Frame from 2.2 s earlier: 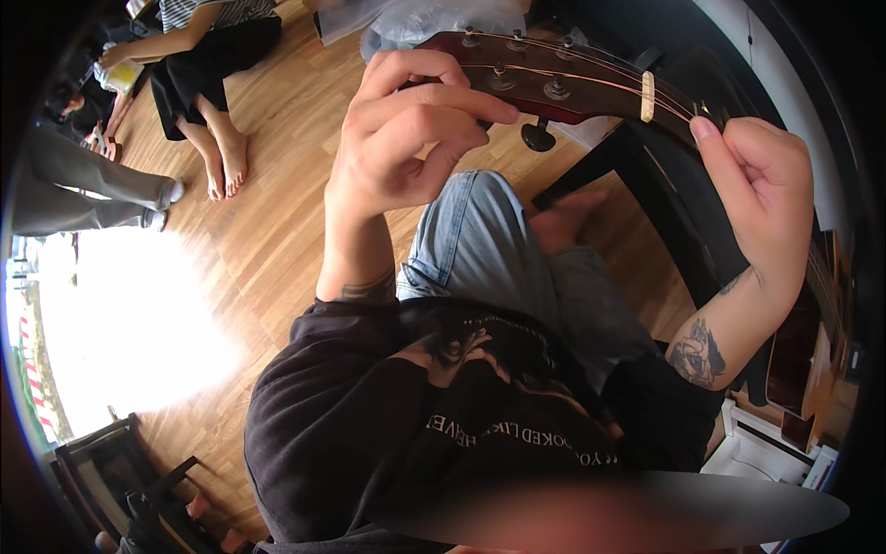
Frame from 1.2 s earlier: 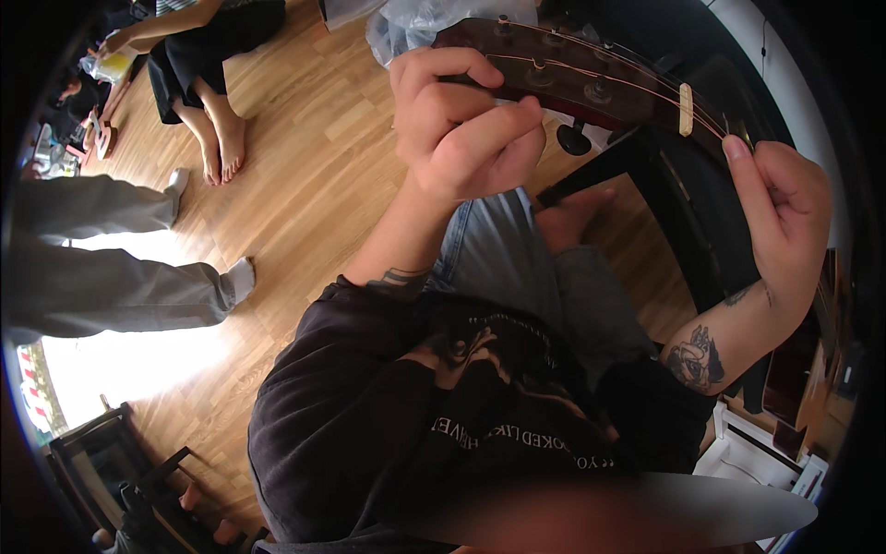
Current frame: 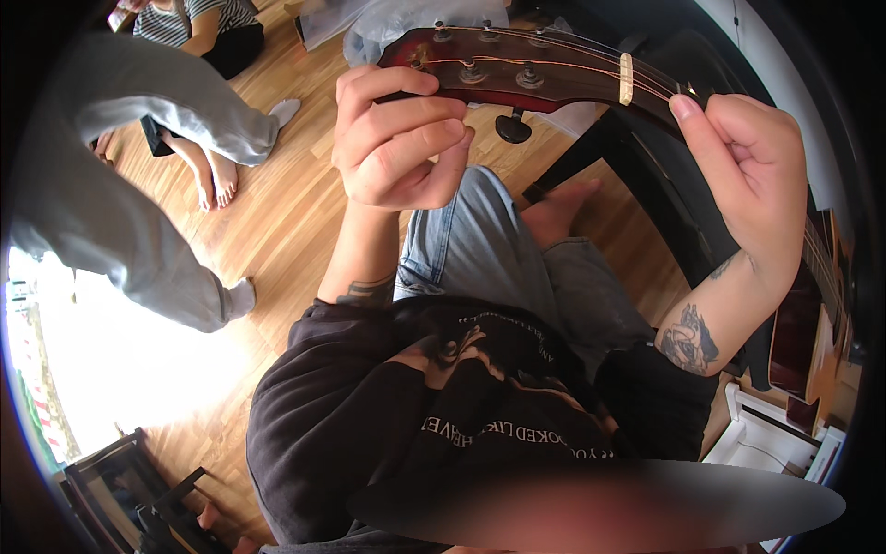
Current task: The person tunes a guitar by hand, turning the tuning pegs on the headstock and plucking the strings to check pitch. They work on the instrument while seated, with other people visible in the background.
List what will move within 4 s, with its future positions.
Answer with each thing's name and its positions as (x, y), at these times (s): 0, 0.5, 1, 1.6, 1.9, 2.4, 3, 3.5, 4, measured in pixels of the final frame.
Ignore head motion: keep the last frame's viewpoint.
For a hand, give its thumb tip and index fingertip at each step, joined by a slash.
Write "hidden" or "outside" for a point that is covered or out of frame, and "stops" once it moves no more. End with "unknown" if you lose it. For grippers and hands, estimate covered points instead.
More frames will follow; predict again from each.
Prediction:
left hand: (459, 109)/(448, 114) (481, 110)/(492, 105) (484, 113)/(443, 145) (471, 122)/(482, 107) (496, 125)/(469, 112) (466, 121)/(482, 109) (474, 106)/(478, 93) (463, 90)/(445, 136) (459, 90)/(454, 89)

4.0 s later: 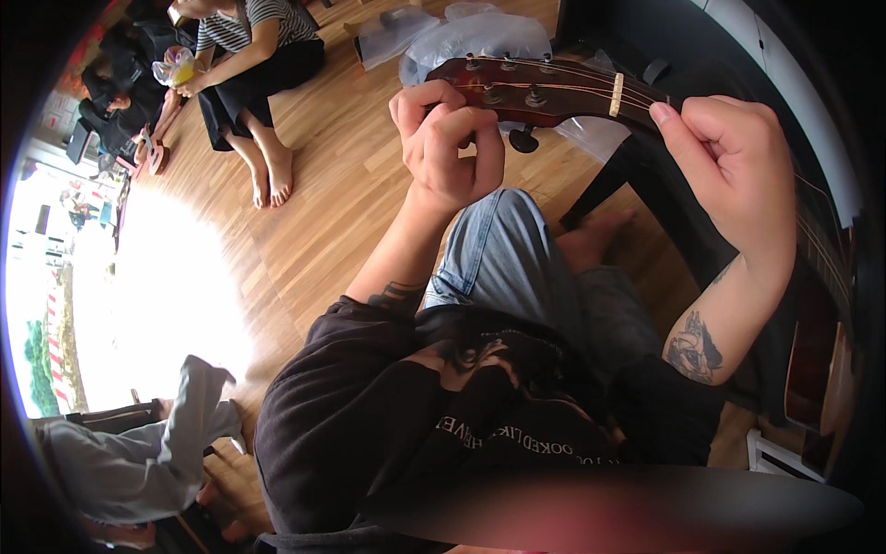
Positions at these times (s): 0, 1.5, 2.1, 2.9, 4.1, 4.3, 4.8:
dark red acoustic guitar: (599, 94) (583, 83) (610, 94) stops
left hand: (482, 111)/(474, 109) (480, 121)/(452, 113) (494, 131)/(478, 126) (493, 126)/(479, 128) (495, 123)/(455, 134) (525, 152)/(465, 132) (489, 123)/(480, 113)
right hand: (663, 107)/(709, 146) (679, 112)/(721, 172) (672, 111)/(727, 156) (673, 111)/(727, 159) (663, 107)/(722, 157) (670, 111)/(726, 161) (665, 108)/(720, 157)

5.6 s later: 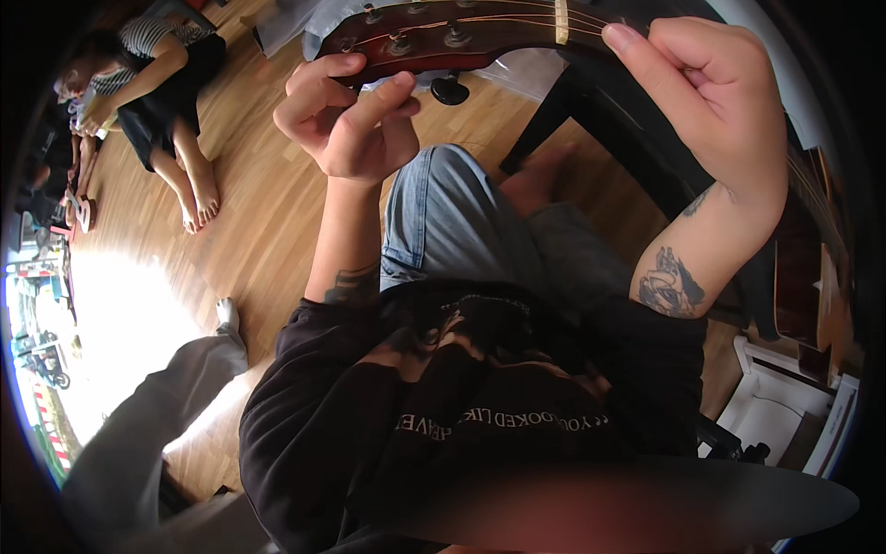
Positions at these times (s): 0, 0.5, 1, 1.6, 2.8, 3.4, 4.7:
left hand: (414, 81)/(403, 81) (401, 70)/(381, 77) (416, 75)/(387, 97) (403, 90)/(389, 90) (408, 96)/(412, 80) (413, 69)/(379, 73) (418, 76)/(384, 106)

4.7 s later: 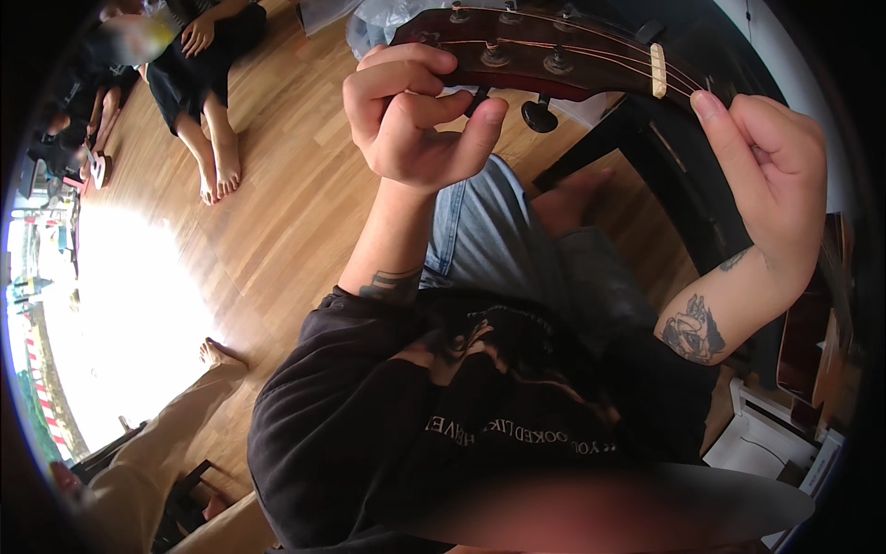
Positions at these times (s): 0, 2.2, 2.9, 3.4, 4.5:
dark red acoustic guitar: (641, 68) (638, 68) (617, 62) (610, 60) (628, 66)
left hand: (496, 87)/(457, 111) (489, 79)/(450, 101) (450, 84)/(459, 84) (461, 86)/(443, 99) (478, 96)/(468, 94)
right hand: (700, 94)/(752, 154) (693, 91)/(748, 153) (682, 99)/(725, 160) (681, 97)/(711, 152) (686, 92)/(742, 155)

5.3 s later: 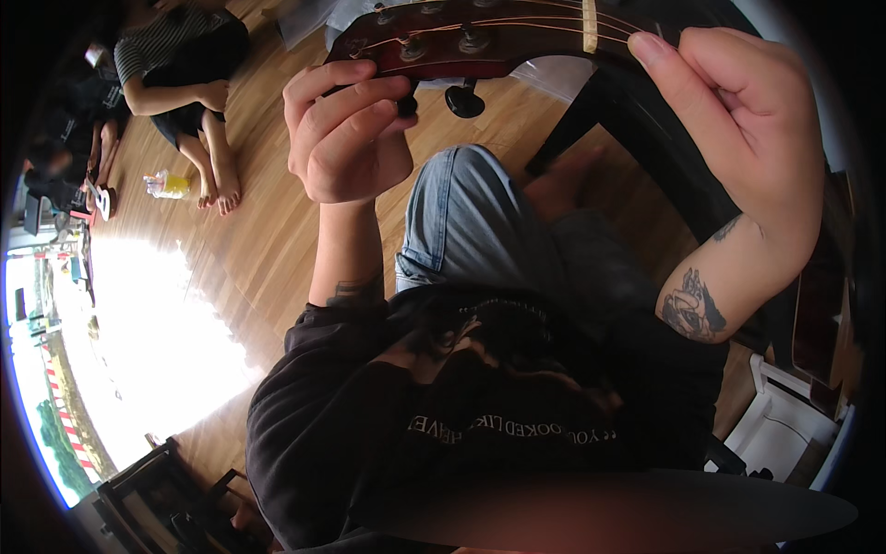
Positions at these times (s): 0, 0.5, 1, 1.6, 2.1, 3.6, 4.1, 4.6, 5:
left hand: (412, 90)/(383, 98) (425, 95)/(396, 93) (443, 75)/(411, 93) (459, 67)/(419, 102) (410, 73)/(403, 80) (455, 73)/(408, 94) (423, 84)/(414, 87) (424, 92)/(431, 91) (474, 106)/(428, 85)
right hand: (644, 46)/(713, 103) (655, 42)/(720, 97) (662, 44)/(726, 99) (659, 42)/(721, 92) (648, 38)/(716, 91) (653, 40)/(723, 95) (654, 42)/(722, 94) stops

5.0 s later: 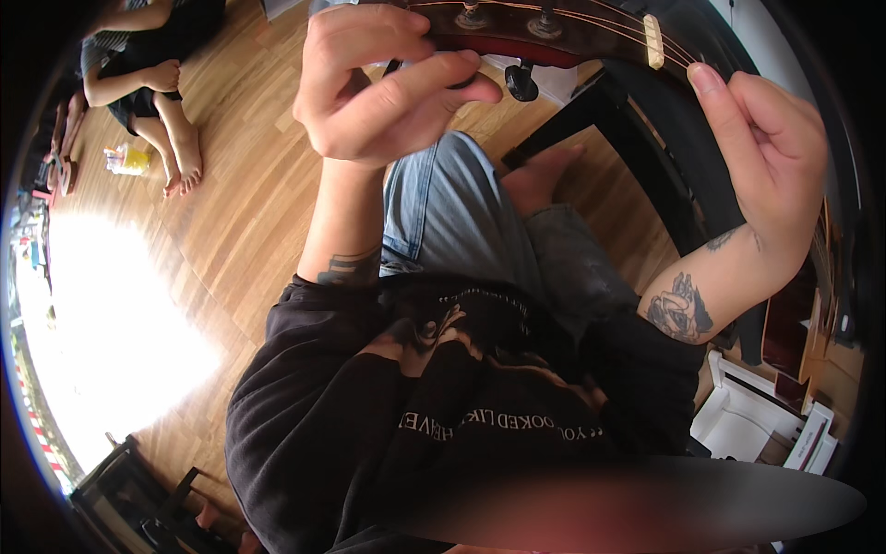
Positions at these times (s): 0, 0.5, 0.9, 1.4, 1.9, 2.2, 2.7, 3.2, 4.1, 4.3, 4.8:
left hand: (503, 91)/(463, 61) (453, 64)/(447, 61) (452, 32)/(415, 48) (484, 84)/(451, 59) (466, 75)/(446, 59) (480, 55)/(436, 104) (499, 70)/(432, 59) (452, 77)/(424, 61) (497, 85)/(462, 64) (491, 50)/(453, 55) (477, 81)/(427, 69)

